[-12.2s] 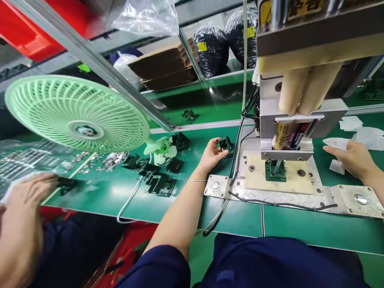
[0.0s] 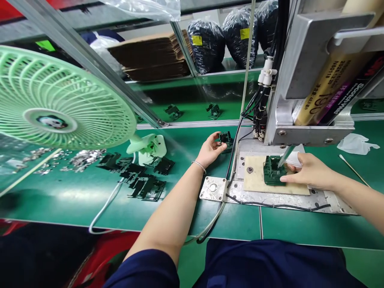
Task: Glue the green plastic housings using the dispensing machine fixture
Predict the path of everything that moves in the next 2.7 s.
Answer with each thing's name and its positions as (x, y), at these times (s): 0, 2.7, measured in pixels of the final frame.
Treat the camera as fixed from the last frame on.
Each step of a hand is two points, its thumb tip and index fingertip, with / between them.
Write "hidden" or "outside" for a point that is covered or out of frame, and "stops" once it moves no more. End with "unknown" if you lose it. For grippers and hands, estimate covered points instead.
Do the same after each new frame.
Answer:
green plastic housing: (274, 170) (343, 262)
green plastic housing: (225, 140) (285, 177)
white wiping cloth: (295, 157) outside
left hand: (228, 145)/(221, 133) outside/(327, 216)
right hand: (279, 179)/(295, 171) outside/(343, 224)

